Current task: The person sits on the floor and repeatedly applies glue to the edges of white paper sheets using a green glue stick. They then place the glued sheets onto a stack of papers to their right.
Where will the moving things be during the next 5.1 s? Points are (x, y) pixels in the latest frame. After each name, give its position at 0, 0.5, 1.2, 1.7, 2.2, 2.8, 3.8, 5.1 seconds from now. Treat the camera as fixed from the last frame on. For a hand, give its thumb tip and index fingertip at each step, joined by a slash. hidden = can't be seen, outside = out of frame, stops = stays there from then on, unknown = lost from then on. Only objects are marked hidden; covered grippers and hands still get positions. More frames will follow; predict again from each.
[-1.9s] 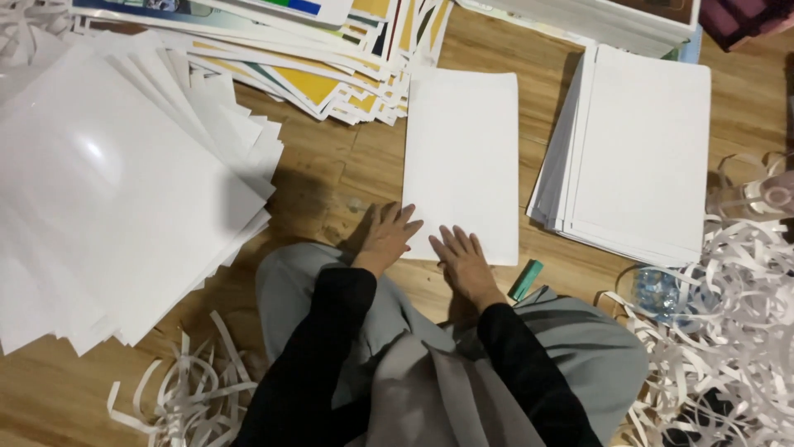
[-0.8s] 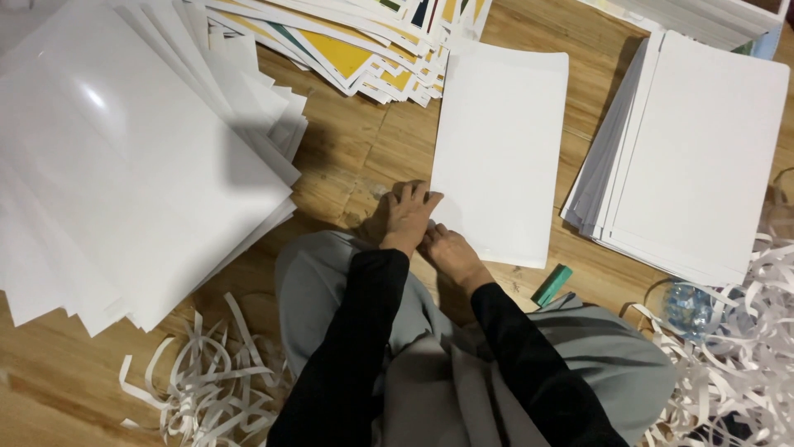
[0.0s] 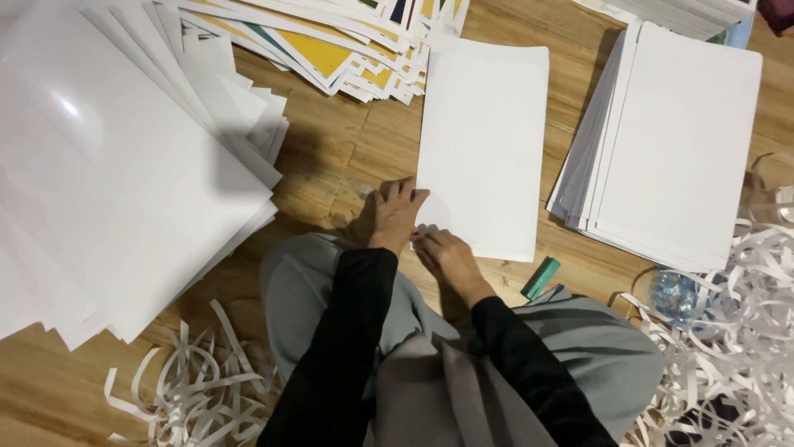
white glossy paper sheet: (481, 147) (481, 148) (465, 140) (476, 139) (473, 134) (475, 136) (483, 135) (480, 142)
green glue stick: (540, 278) (540, 278) (540, 278) (540, 278) (540, 278) (540, 278) (448, 224) hidden
thin white backing strip: (434, 246) (601, 277) hidden hidden hidden hidden hidden hidden
left hand: (413, 225)/(426, 195) (412, 232)/(427, 191) (448, 256)/(452, 218) (438, 234)/(436, 235) (442, 226)/(437, 213) (397, 228)/(392, 217) (427, 232)/(404, 224) (408, 224)/(443, 192)
right hand: (421, 250)/(422, 244) (696, 308)/(694, 305) (511, 226)/(518, 220) (484, 243)/(506, 218) (476, 234)/(494, 220) (513, 242)/(536, 234) (454, 238)/(460, 216) (400, 265)/(397, 252)

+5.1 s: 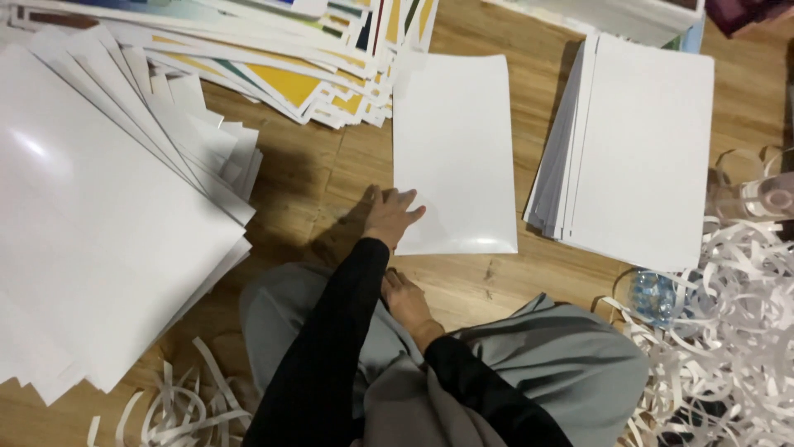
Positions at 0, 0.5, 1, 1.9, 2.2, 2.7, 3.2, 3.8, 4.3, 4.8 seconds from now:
white glossy paper sheet: (454, 154) (456, 149) (472, 158) outside hidden hidden hidden hidden hidden hidden
white paper sheet with printed front: hidden hidden outside outside outside outside (438, 67) (451, 153) stops
green glue stick: hidden (525, 245) (549, 260) stops
left hand: (389, 240)/(422, 205) (392, 240)/(423, 201) (441, 198)/(440, 190) (62, 278)/outside (235, 36)/outside outside outside (403, 249)/(416, 220) (394, 240)/(417, 218) (397, 241)/(419, 220)
right hand: (385, 281)/(381, 268) (523, 251)/(529, 237) (513, 254)/(523, 234) (464, 223)/(474, 202) (463, 216)/(472, 196) (465, 214)/(474, 195) (523, 230)/(509, 231) (445, 261)/(444, 252) (415, 261)/(409, 256) (418, 262)/(414, 256)

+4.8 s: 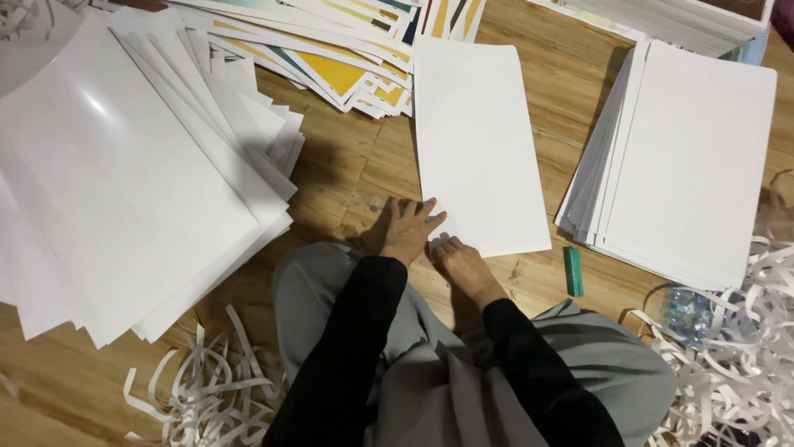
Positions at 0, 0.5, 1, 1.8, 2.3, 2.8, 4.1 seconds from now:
white paper sheet with printed front: (479, 148) (479, 148) (483, 149) (484, 172) (483, 173) (485, 161) (473, 154)
thin white backing strip: hidden (458, 253) (710, 306) hidden hidden hidden hidden
left hand: (421, 234)/(444, 216) (421, 232)/(444, 216) (418, 235)/(446, 213) (450, 285)/(447, 228) (448, 272)/(446, 246) (450, 256)/(444, 247) (429, 250)/(471, 246)
right hand: (440, 258)/(436, 252) (453, 262)/(459, 254) outside (521, 248)/(536, 249) (523, 243)/(543, 238) (482, 262)/(486, 252) (543, 262)/(570, 258)

